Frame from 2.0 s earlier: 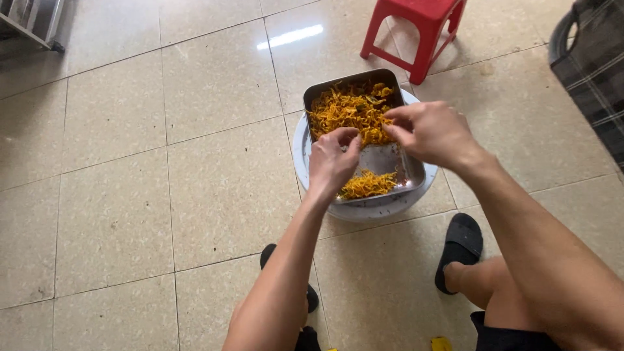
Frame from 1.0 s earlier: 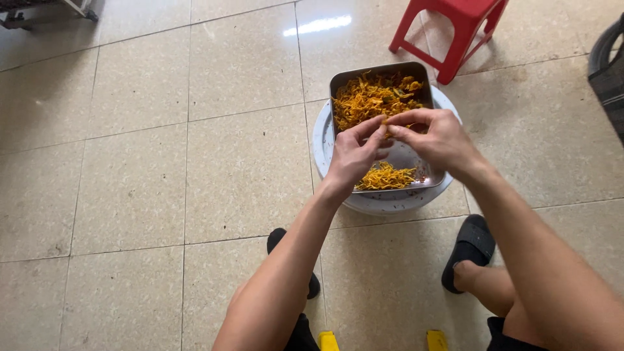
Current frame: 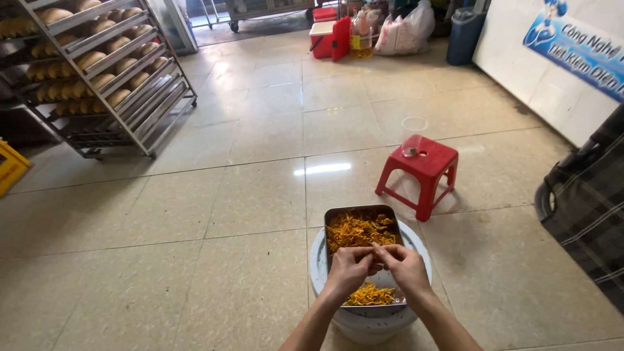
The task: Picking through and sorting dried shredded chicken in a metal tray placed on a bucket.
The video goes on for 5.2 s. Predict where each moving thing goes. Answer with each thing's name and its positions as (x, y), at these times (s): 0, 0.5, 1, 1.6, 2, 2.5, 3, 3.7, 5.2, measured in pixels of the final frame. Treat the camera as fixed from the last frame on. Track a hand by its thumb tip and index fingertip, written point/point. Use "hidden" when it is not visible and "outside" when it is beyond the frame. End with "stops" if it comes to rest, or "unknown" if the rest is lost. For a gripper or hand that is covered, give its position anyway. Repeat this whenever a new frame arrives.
small piece of dried orange chicken: (374, 250) (377, 245) (376, 248) (375, 237) (374, 238) (381, 238) (379, 235) (379, 239) (370, 237)
left hand: (372, 253)/(378, 251) (366, 250)/(372, 249) (369, 247)/(376, 241) (368, 241)/(374, 239) (367, 242)/(375, 239) (349, 232)/(360, 238) (366, 243)/(375, 241) (370, 245)/(378, 245) (367, 242)/(370, 234)
right hand: (375, 248)/(372, 253) (381, 242)/(380, 247) (380, 244)/(378, 245) (382, 234)/(375, 238) (382, 235)/(374, 237) (386, 235)/(378, 237) (385, 233)/(377, 235) (384, 235)/(380, 241) (377, 240)/(374, 244)

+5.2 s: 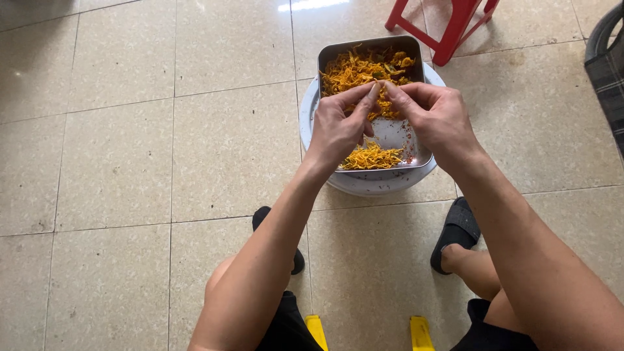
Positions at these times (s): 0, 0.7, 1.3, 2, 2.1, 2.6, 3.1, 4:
small piece of dried orange chicken: (380, 87) (384, 92) (385, 92) (389, 91) (390, 94) (380, 110) (371, 113) (382, 91)
left hand: (376, 94)/(381, 83) (381, 99)/(385, 92) (386, 103)/(390, 98) (348, 117)/(356, 131) (339, 123)/(348, 136) (373, 117)/(363, 127) (345, 81)/(376, 97) (382, 103)/(387, 96)
right hand: (391, 92)/(385, 97) (395, 88)/(389, 99) (391, 88)/(387, 99) (391, 93)/(388, 109) (391, 93)/(390, 108) (385, 117)/(390, 117) (376, 112)/(377, 106) (392, 90)/(387, 104)

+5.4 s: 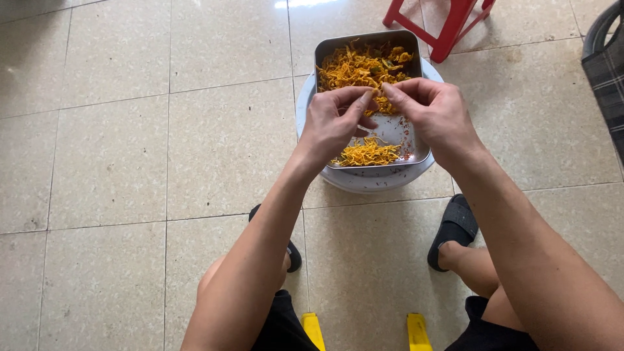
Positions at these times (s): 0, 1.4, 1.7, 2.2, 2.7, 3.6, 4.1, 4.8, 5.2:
left hand: (369, 94)/(375, 90) (373, 101)/(378, 101) (364, 96)/(368, 98) (375, 101)/(380, 98) (377, 104)/(381, 105) (374, 104)/(377, 99) (357, 106)/(361, 105) (357, 138)/(353, 144) (347, 133)/(348, 142)
right hand: (389, 93)/(387, 97) (386, 93)/(381, 101) (386, 101)/(384, 101) (384, 95)/(381, 101) (380, 97)/(378, 107) (382, 92)/(377, 102) (379, 97)/(375, 112) (386, 133)/(382, 130) (385, 134)/(376, 132)

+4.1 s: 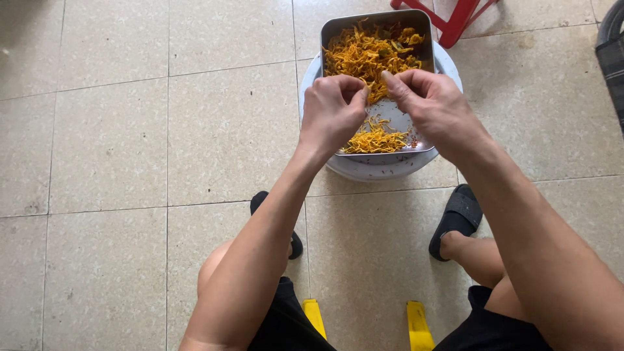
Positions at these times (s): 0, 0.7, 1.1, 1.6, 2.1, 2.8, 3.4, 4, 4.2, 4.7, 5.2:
stringy piece of dried orange chicken: hidden hidden hidden hidden hidden (348, 89) (386, 92) (374, 86) (379, 84) (388, 83) (398, 81)
left hand: (364, 90)/(368, 89) (362, 124)/(358, 130) (352, 119)/(352, 129) (344, 97)/(340, 103) (335, 94)/(336, 105) (334, 95)/(339, 96) (383, 88)/(386, 82) (367, 76)/(373, 70) (375, 81)/(383, 70) (387, 101)/(369, 36) (386, 93)/(373, 51)
right hand: (388, 81)/(382, 97) (393, 120)/(388, 116) (392, 121)/(382, 119) (371, 117)/(360, 112) (362, 117)/(357, 116) (357, 92)/(358, 89) (393, 89)/(390, 92) (391, 101)/(393, 104) (391, 85)/(383, 92) (388, 87)/(385, 85) (406, 63)/(399, 73)

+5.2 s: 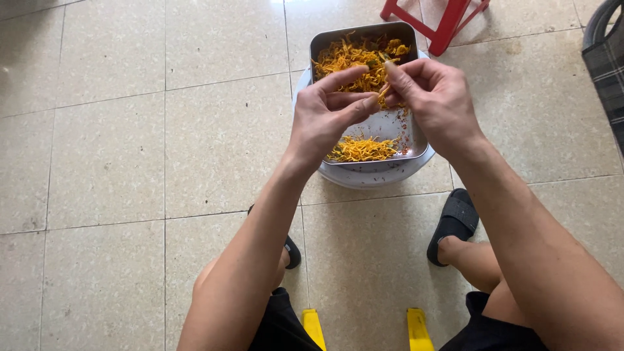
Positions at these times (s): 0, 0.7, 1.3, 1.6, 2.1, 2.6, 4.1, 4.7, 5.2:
stringy piece of dried orange chicken: (384, 92) (379, 96) (374, 101) (372, 97) (370, 103) (351, 87) (363, 92) (364, 90) (379, 88)
left hand: (373, 103)/(360, 64) (370, 96)/(378, 93) (365, 100)/(374, 97) (369, 99)/(376, 91) (367, 98)/(376, 93) (346, 81)/(355, 76) (352, 84)/(360, 82) (352, 82)/(359, 74) (373, 88)/(381, 80)
right hand: (391, 74)/(386, 84) (382, 78)/(376, 84) (383, 84)/(379, 86) (379, 88)/(376, 92) (373, 89)/(372, 92) (386, 76)/(378, 85) (380, 83)/(376, 90) (380, 91)/(379, 94) (386, 79)/(378, 87)

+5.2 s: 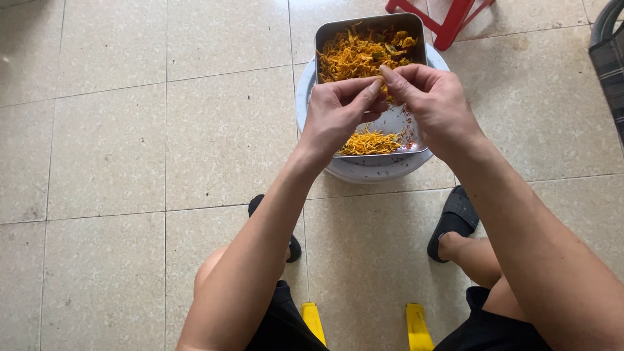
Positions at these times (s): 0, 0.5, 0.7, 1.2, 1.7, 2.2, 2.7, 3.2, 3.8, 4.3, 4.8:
clump of dried orange shredded chicken: hidden hidden hidden hidden (379, 97) (371, 80) (392, 60) (354, 102) (374, 97) (366, 92) (349, 91)
left hand: (376, 83)/(384, 76) (371, 94)/(375, 91) (355, 89)/(360, 88) (352, 131)/(353, 137) (352, 122)/(348, 130) (353, 116)/(349, 118) (351, 91)/(344, 85) (342, 66)/(369, 74) (353, 68)/(376, 80) (374, 85)/(385, 84) (363, 81)/(372, 77)
right hand: (390, 74)/(381, 82) (386, 78)/(379, 89) (390, 75)/(383, 88) (386, 128)/(388, 125) (389, 98)/(386, 89) (378, 84)/(379, 76) (399, 63)/(397, 53) (373, 95)/(366, 79) (394, 81)/(393, 90) (406, 72)/(399, 84) (405, 71)/(401, 83)

